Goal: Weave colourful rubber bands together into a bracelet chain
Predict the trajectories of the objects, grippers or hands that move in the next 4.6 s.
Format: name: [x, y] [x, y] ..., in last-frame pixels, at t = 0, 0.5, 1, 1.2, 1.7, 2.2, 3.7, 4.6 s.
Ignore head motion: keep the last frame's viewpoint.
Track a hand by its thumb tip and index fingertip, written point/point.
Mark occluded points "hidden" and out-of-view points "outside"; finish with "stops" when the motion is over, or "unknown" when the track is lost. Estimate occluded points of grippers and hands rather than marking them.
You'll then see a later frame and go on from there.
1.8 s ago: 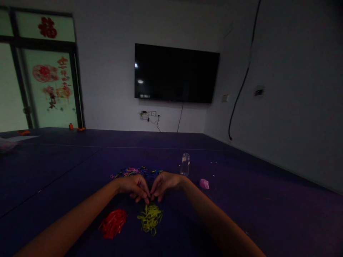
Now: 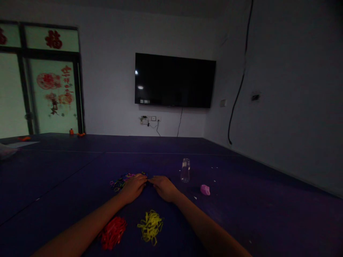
left hand: [144, 184]/[150, 182] [147, 188]/[152, 185] [148, 190]/[155, 186] [148, 189]/[152, 186] [148, 190]/[154, 186] [146, 187]/[150, 181] [149, 190]/[156, 183] [148, 189]/[152, 187]
right hand: [154, 186]/[147, 182] [157, 186]/[150, 181] [162, 182]/[156, 181] [161, 183]/[155, 182] [160, 186]/[153, 187] [159, 186]/[153, 186] [160, 184]/[151, 179] [159, 186]/[154, 186]

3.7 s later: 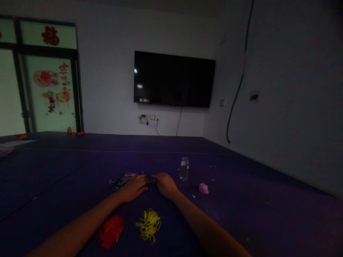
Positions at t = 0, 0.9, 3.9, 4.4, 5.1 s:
right hand: [158, 183]/[150, 178] [158, 185]/[152, 185] unknown

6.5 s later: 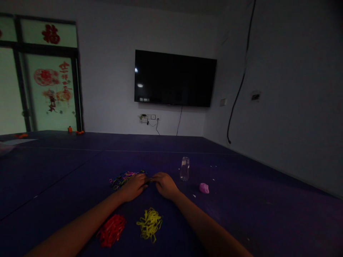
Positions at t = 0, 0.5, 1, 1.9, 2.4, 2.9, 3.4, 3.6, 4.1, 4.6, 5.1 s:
left hand: [146, 187]/[152, 183] [146, 184]/[147, 184] [145, 186]/[152, 184] [145, 186]/[151, 185] [145, 186]/[151, 184] [146, 182]/[149, 183] [146, 201]/[146, 208] [145, 201]/[144, 210] [144, 184]/[143, 188] [145, 186]/[152, 181] [146, 187]/[152, 185]
right hand: [157, 184]/[148, 183] [155, 187]/[148, 186] [155, 188]/[148, 187] [155, 186]/[147, 186] [156, 186]/[149, 187] [150, 197]/[147, 205] [170, 175]/[165, 179] [175, 174]/[170, 177] [167, 177]/[164, 180] [157, 183]/[148, 180] [163, 178]/[158, 177]

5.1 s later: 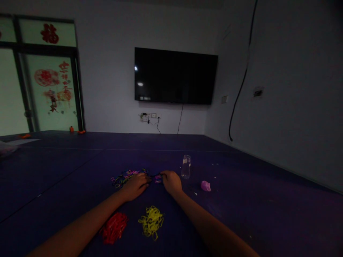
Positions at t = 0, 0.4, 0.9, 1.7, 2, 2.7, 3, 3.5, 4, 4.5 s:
right hand: [164, 176]/[159, 175] [164, 178]/[157, 178] [163, 179]/[157, 178] [162, 180]/[156, 180] [163, 174]/[158, 176] [149, 205]/[143, 195] [156, 177]/[154, 178] [159, 182]/[156, 180] [158, 178]/[157, 180] [157, 178]/[154, 180]

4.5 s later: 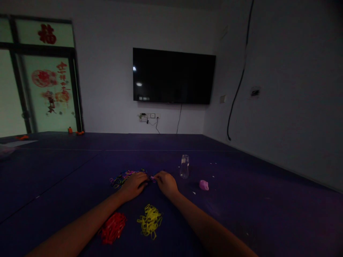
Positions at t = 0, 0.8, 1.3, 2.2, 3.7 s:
pile of mixed-colour rubber bands: [130, 173] [130, 173] [130, 173] [130, 173] [143, 176]
left hand: [146, 184]/[150, 182] [146, 181]/[149, 183] [146, 180]/[146, 184] [126, 199]/[125, 202] [140, 182]/[133, 186]

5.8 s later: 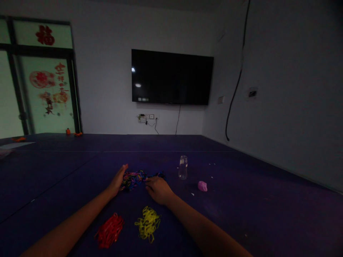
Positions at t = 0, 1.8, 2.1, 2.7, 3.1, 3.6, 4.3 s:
pile of mixed-colour rubber bands: [138, 178] [141, 177] [142, 179] [144, 176] stops
left hand: [124, 166]/[130, 166] [135, 170]/[141, 172] [134, 168]/[141, 171] [137, 172]/[139, 184] [142, 185]/[144, 185] [138, 183]/[142, 184] [144, 187]/[144, 187]
right hand: [147, 188]/[145, 189] [143, 188]/[142, 191] [151, 181]/[150, 184] [144, 186]/[143, 191] [152, 180]/[154, 182] [156, 181]/[156, 181] [152, 184]/[149, 185]

